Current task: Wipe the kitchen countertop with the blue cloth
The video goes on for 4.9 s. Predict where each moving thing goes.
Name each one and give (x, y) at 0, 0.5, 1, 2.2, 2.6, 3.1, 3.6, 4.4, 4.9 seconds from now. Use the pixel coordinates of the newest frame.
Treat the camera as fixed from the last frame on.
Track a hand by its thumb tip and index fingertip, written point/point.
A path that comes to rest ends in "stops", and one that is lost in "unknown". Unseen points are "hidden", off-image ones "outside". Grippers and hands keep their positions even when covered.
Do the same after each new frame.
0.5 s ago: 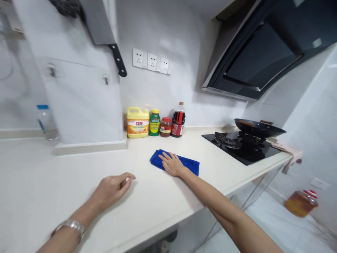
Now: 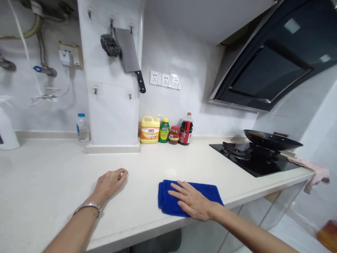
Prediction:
blue cloth: (190, 198) (214, 170) (198, 157) (163, 172) (162, 167) (159, 152) (178, 156) (210, 162) (211, 179)
right hand: (177, 205)/(168, 193) (200, 166)/(198, 161) (186, 150)/(189, 149) (153, 177)/(146, 171) (147, 171)/(144, 165) (146, 153)/(145, 149) unknown

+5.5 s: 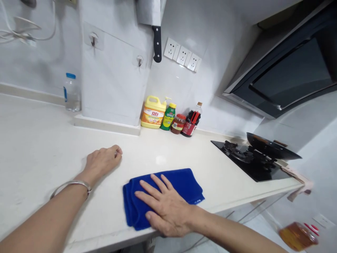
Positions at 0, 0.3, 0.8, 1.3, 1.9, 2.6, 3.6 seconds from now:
blue cloth: (162, 197) (149, 167) (163, 143) (193, 148) (216, 166) (169, 203) (159, 146)
right hand: (145, 219)/(136, 192) (130, 177)/(124, 164) (148, 142)/(147, 137) (180, 143)/(180, 139) (202, 162)/(199, 156) (157, 234)/(145, 202) (143, 147)/(141, 141)

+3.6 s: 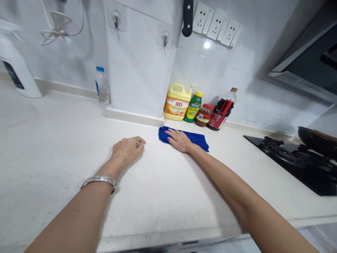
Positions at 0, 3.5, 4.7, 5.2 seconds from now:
blue cloth: (184, 138) (237, 147) (190, 190) (196, 195)
left hand: (141, 145)/(144, 144) (139, 141)/(138, 143) (143, 143)/(143, 149) (210, 177)/(206, 166)
right hand: (167, 138)/(165, 132) (219, 138)/(220, 135) (165, 203)/(158, 178) (220, 191)/(206, 185)

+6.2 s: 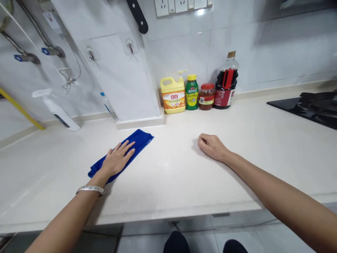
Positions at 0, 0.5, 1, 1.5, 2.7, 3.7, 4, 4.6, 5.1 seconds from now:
blue cloth: (122, 155) (94, 154) (103, 167) (123, 187) (64, 161) (140, 163) (173, 169) (186, 194) (184, 203)
left hand: (134, 149)/(134, 142) (108, 142)/(104, 140) (118, 158)/(114, 150) (137, 186)/(138, 169) (81, 148)/(75, 147) (155, 164)/(153, 150) (184, 182)/(186, 162) (195, 214)/(207, 187) (179, 213)/(207, 211)
right hand: (200, 141)/(200, 145) (198, 141)/(200, 146) (197, 140)/(199, 144) (199, 142)/(201, 148) (197, 140)/(203, 146) (198, 138)/(200, 143) (202, 136)/(201, 139) (203, 138)/(202, 141) (208, 141)/(207, 145)

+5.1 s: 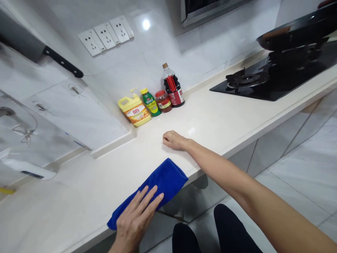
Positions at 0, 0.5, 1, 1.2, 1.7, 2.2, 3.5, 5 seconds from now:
blue cloth: (148, 194) (161, 186) (206, 158) (222, 149) (208, 159) (121, 216) (102, 234) outside
left hand: (150, 203)/(161, 191) (171, 193)/(179, 175) (218, 163)/(225, 146) (233, 153)/(239, 138) (216, 169)/(219, 152) (132, 226)/(134, 204) (114, 240)/(118, 221) outside
right hand: (165, 141)/(165, 144) (181, 126)/(175, 132) (260, 194)/(252, 199) (268, 193)/(260, 199) (251, 212)/(244, 212) (184, 199)/(176, 196) (133, 224)/(120, 215) unknown

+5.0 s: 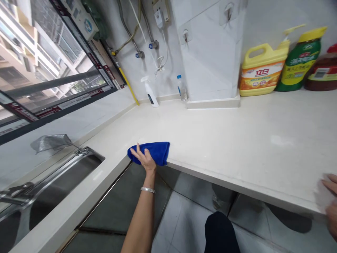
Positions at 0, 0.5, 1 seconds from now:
blue cloth: (150, 153) (174, 161) (249, 191)
left hand: (145, 150)/(137, 145) (172, 163)/(159, 155) (253, 198)/(232, 180)

